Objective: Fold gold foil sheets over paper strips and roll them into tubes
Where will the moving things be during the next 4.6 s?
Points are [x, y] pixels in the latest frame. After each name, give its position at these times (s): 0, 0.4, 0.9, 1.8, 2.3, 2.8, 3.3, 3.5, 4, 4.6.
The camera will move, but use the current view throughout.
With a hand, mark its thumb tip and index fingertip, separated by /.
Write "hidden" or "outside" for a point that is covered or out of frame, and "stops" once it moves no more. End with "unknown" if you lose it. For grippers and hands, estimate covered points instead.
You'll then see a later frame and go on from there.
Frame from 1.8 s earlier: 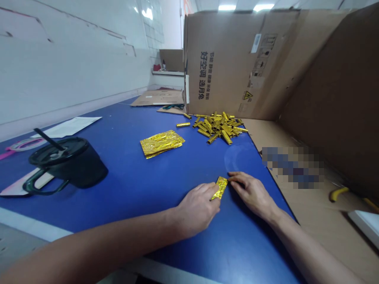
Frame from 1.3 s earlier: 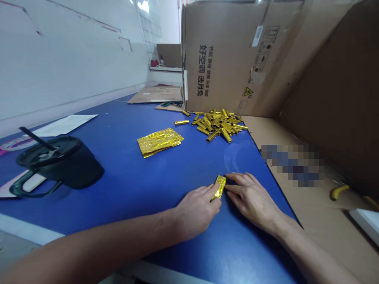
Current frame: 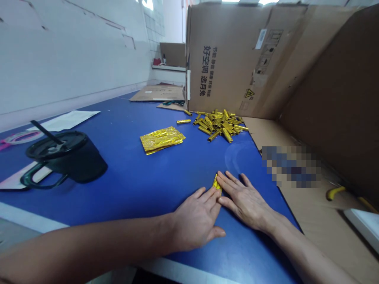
folded gold foil sheet: [217, 185] [216, 183] [207, 177] [212, 173] [212, 180] [211, 176] [207, 171] [211, 173] [215, 177] [210, 175]
left hand: [227, 234]/[223, 202] [222, 239]/[224, 202] [197, 184]/[204, 181] [212, 204]/[211, 174] [221, 224]/[215, 188] [208, 205]/[207, 181] [223, 210]/[219, 173] [210, 200]/[210, 171] [221, 230]/[215, 187] [208, 208]/[207, 180]
right hand: [219, 199]/[216, 179] [215, 206]/[208, 184] [213, 204]/[212, 178] [217, 191]/[217, 172] [214, 193]/[215, 171] [214, 196]/[215, 177] [213, 196]/[214, 176] [213, 194]/[213, 176] [218, 189]/[220, 170] [214, 194]/[215, 175]

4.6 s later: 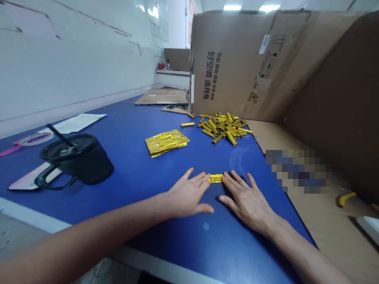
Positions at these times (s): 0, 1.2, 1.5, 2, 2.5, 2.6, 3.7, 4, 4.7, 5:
folded gold foil sheet: [216, 178] [218, 182] [215, 183] [215, 184] [215, 176] [215, 176] [221, 172] [221, 172] [221, 179] [222, 180]
left hand: [214, 212]/[212, 183] [221, 250]/[219, 194] [221, 247]/[219, 194] [218, 248]/[219, 195] [205, 197]/[210, 172] [207, 195]/[210, 170] [211, 192]/[210, 164] [219, 197]/[218, 169] [218, 187]/[218, 178] [217, 180]/[215, 181]
right hand: [219, 198]/[220, 178] [222, 196]/[223, 175] [217, 204]/[214, 182] [220, 197]/[218, 178] [216, 204]/[219, 182] [216, 204]/[219, 182] [223, 202]/[223, 179] [226, 195]/[224, 177] [231, 184]/[224, 181] [231, 181]/[225, 183]

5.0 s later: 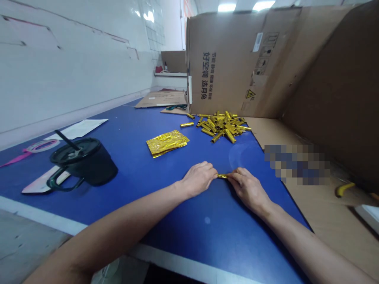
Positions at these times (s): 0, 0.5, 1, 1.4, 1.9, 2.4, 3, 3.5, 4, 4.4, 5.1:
folded gold foil sheet: [221, 177] [222, 180] [221, 186] [222, 187] [223, 182] [231, 182] [224, 175] [221, 181] [221, 182] [222, 180] [226, 186]
left hand: [217, 176]/[215, 177] [218, 175]/[218, 179] [219, 180]/[220, 185] [218, 178]/[218, 183] [218, 175]/[217, 177] [222, 177]/[220, 181] [217, 169]/[214, 173] [214, 163]/[215, 173] [214, 172]/[217, 166] [215, 170]/[213, 178] [223, 184]/[222, 192]
right hand: [230, 177]/[225, 179] [228, 179]/[230, 188] [224, 185]/[226, 192] [225, 187]/[235, 202] [230, 181]/[233, 195] [224, 181]/[232, 200] [229, 178]/[232, 197] [233, 190]/[221, 179] [226, 187]/[232, 200] [227, 183]/[233, 195] [222, 190]/[230, 201]

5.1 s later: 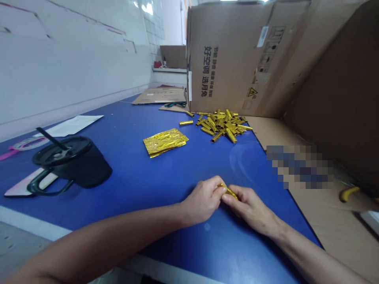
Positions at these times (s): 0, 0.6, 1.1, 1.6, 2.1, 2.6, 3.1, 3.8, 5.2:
folded gold foil sheet: [228, 191] [221, 181] [223, 185] [222, 188] [223, 188] [223, 186] [222, 183] [221, 179] [221, 179]
left hand: [224, 188]/[223, 197] [212, 171]/[212, 178] [220, 177]/[216, 185] [221, 178]/[217, 187] [218, 176]/[214, 186] [217, 175]/[213, 183] [215, 174]/[212, 182] [213, 170]/[210, 179] [211, 169]/[208, 177]
right hand: [223, 196]/[231, 206] [229, 186]/[231, 195] [229, 187]/[234, 198] [229, 186]/[232, 201] [230, 185]/[233, 200] [231, 186]/[230, 194] [232, 183]/[233, 195] [234, 182]/[236, 196] [232, 184]/[237, 200]

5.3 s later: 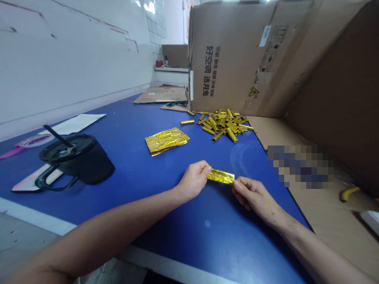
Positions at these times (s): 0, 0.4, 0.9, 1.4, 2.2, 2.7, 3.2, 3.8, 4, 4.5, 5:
folded gold foil sheet: [221, 177] [222, 179] [224, 181] [219, 187] [223, 188] [222, 186] [221, 185] [220, 184] [221, 184] [221, 184] [223, 189]
left hand: [213, 167]/[209, 175] [216, 168]/[211, 176] [216, 173]/[215, 173] [214, 178]/[214, 178] [213, 191]/[212, 192] [214, 187]/[211, 190] [211, 183]/[209, 185] [210, 183]/[207, 180] [210, 183]/[208, 183] [213, 199]/[217, 190] [216, 195]/[222, 188]
right hand: [233, 181]/[237, 196] [231, 183]/[238, 197] [233, 180]/[240, 195] [227, 193]/[225, 190] [232, 185]/[228, 189] [230, 197]/[227, 196] [231, 187]/[233, 194] [229, 193]/[228, 192] [225, 199]/[224, 196] [222, 203]/[223, 202] [216, 219]/[215, 208]

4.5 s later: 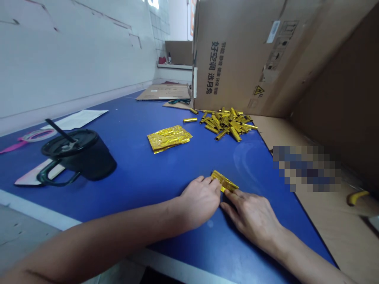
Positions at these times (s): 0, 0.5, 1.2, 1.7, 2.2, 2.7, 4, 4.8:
folded gold foil sheet: [224, 184] [226, 189] [227, 198] [228, 198] [226, 194] [228, 197] [228, 193] [229, 193]
left hand: [215, 198]/[220, 190] [218, 194]/[224, 187] [219, 198]/[228, 195] [218, 194]/[227, 192] [220, 186]/[221, 189] [225, 183]/[225, 191] stops
right hand: [225, 203]/[226, 202] [219, 219]/[217, 208] [234, 184]/[231, 178] [233, 192]/[237, 196] [233, 188]/[238, 201] [233, 189]/[233, 200] [237, 184]/[243, 202] [238, 181]/[246, 196]

